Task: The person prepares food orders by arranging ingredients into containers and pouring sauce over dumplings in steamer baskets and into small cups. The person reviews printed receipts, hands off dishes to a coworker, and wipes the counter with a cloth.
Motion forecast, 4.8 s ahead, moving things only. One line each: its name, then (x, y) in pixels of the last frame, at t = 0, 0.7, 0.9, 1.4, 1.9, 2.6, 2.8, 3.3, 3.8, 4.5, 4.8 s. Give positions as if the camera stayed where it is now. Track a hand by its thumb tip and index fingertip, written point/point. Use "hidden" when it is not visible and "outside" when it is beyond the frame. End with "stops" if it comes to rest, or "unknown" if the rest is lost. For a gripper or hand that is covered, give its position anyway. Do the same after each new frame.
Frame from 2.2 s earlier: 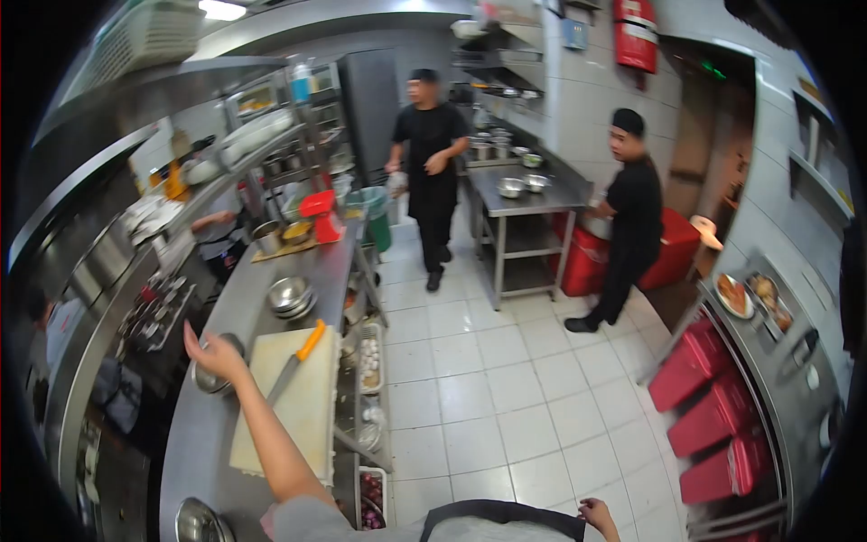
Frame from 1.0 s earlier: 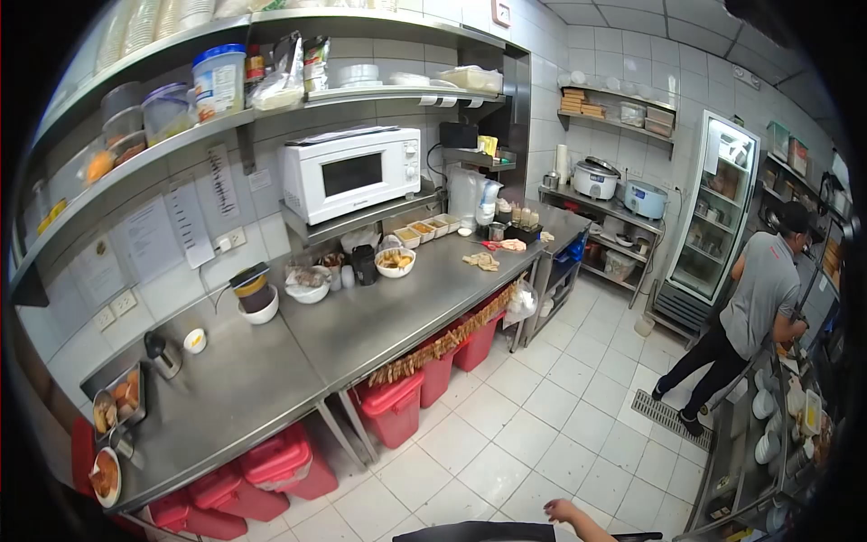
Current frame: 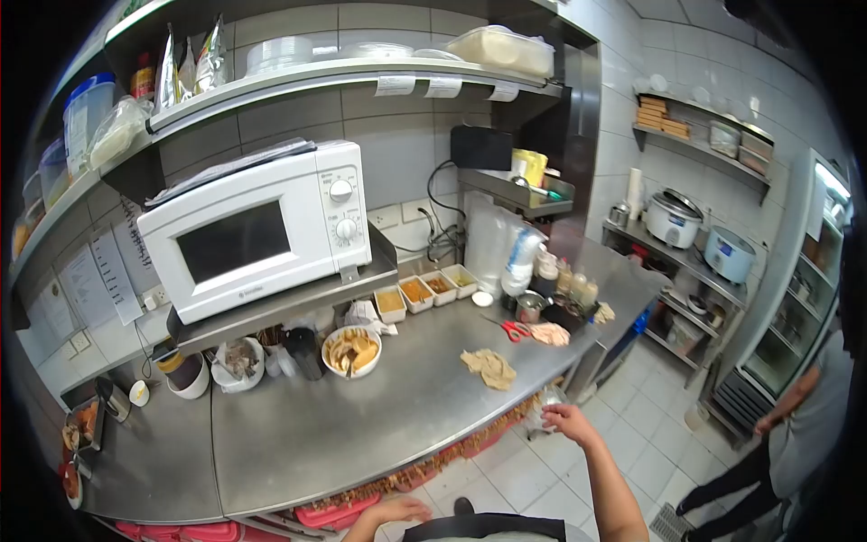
printed paper receipt: hidden hidden hidden hidden (479, 122) (500, 155) (495, 166) (465, 165) (423, 187) (387, 98) (384, 96)
printed paper receipt: hidden hidden hidden hidden hidden (491, 141) (476, 142) (424, 149) (391, 160) (308, 197) (318, 222)
left hand: (427, 511)/(430, 513) (383, 85)/(357, 91) (392, 78)/(385, 92) (429, 75)/(420, 93) (455, 132)/(455, 134) (460, 129)/(499, 143) (452, 118)/(482, 126) (432, 142)/(427, 126) (395, 159)/(396, 149) (277, 195)/(267, 161) (287, 221)/(267, 177)
right hand: (545, 416)/(542, 411) (482, 119)/(473, 106) (463, 93)/(453, 85) (483, 97)/(472, 87) (496, 112)/(496, 109) (513, 139)/(505, 135) (510, 156)/(500, 149) (483, 161)/(471, 147) (430, 183)/(419, 172) (409, 113)/(398, 100) (403, 108)/(394, 95)

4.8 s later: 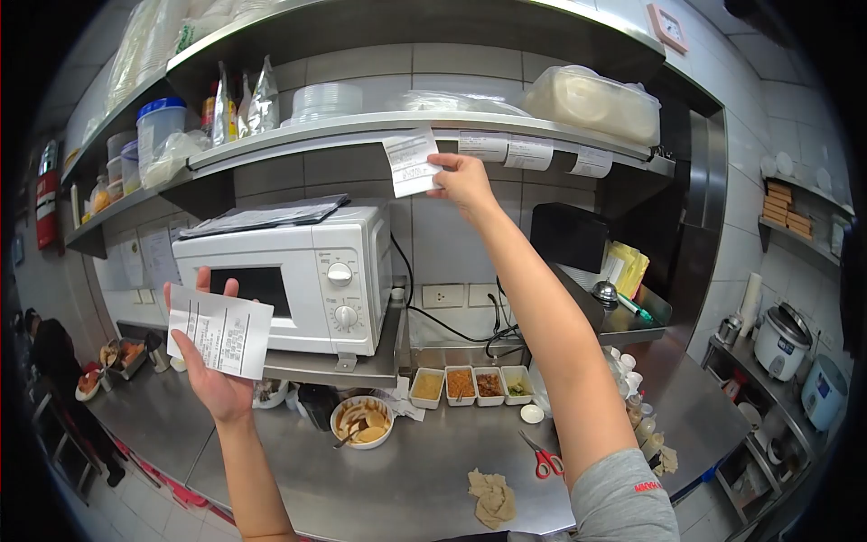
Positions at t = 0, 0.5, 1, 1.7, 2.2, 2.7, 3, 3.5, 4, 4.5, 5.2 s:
printed paper receipt: (412, 161) (433, 164) (413, 160) hidden hidden hidden hidden hidden hidden hidden hidden
printed paper receipt: (219, 332) (260, 518) hidden hidden hidden hidden hidden hidden hidden hidden hidden
left hand: (173, 331)/(178, 278) (210, 529)/(187, 474) unknown
right hand: (433, 179)/(428, 160) (443, 178)/(451, 151) (420, 177)/(431, 155) (336, 486)/(302, 462) (182, 458)/(175, 453) unknown

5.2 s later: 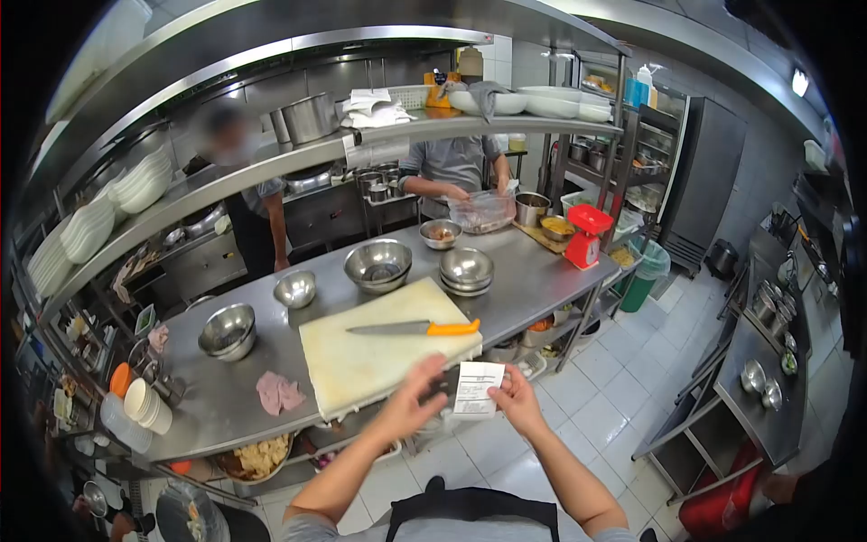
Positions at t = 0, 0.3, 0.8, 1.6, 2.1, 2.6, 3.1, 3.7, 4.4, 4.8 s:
printed paper receipt: (478, 389) (451, 261) (391, 171) (392, 160) (384, 157) hidden hidden hidden hidden hidden
left hand: (445, 399)/(441, 359) (369, 194)/(327, 167) (371, 165)/(369, 159) (361, 165)/(359, 165) (349, 169)/(349, 162) unknown
right hand: (489, 390)/(494, 366) (468, 260)/(459, 250) (394, 173)/(386, 166) (390, 169)/(387, 159) (428, 192)/(423, 186) unknown

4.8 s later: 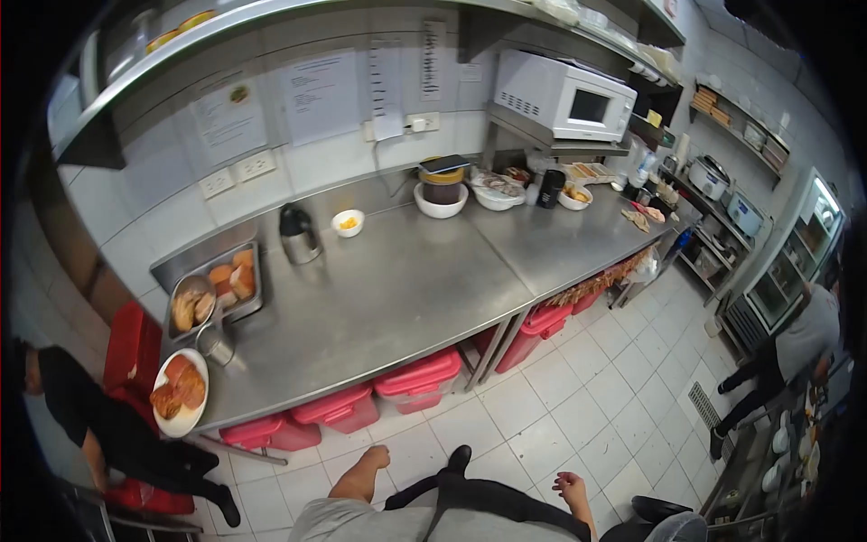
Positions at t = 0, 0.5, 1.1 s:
left hand: (388, 460)/(389, 454) (504, 396)/(499, 395) (619, 336)/(615, 340)
right hand: (560, 483)/(556, 478) (613, 427)/(609, 427) (676, 361)/(674, 361)

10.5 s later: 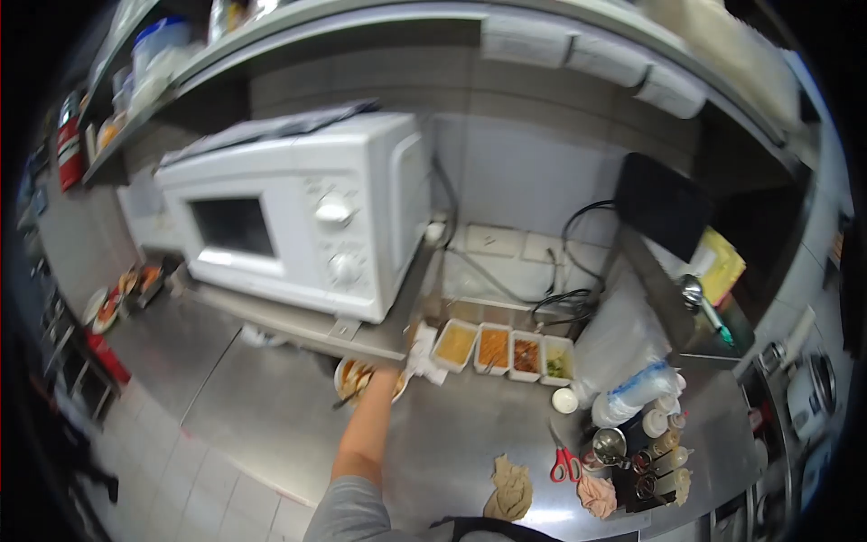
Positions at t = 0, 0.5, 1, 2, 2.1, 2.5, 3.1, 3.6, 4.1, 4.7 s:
small white sauce cup: hidden hidden hidden (678, 387) (672, 386) (686, 383) (706, 417) (721, 413) stops
small white sauce cup: hidden hidden hidden (678, 386) (673, 385) (687, 380) (714, 419) (724, 435) stops
squeeze bottle of pale sauce: hidden hidden hidden (669, 350) (669, 350) (669, 350) (669, 350) (669, 350) (692, 340) (737, 425)

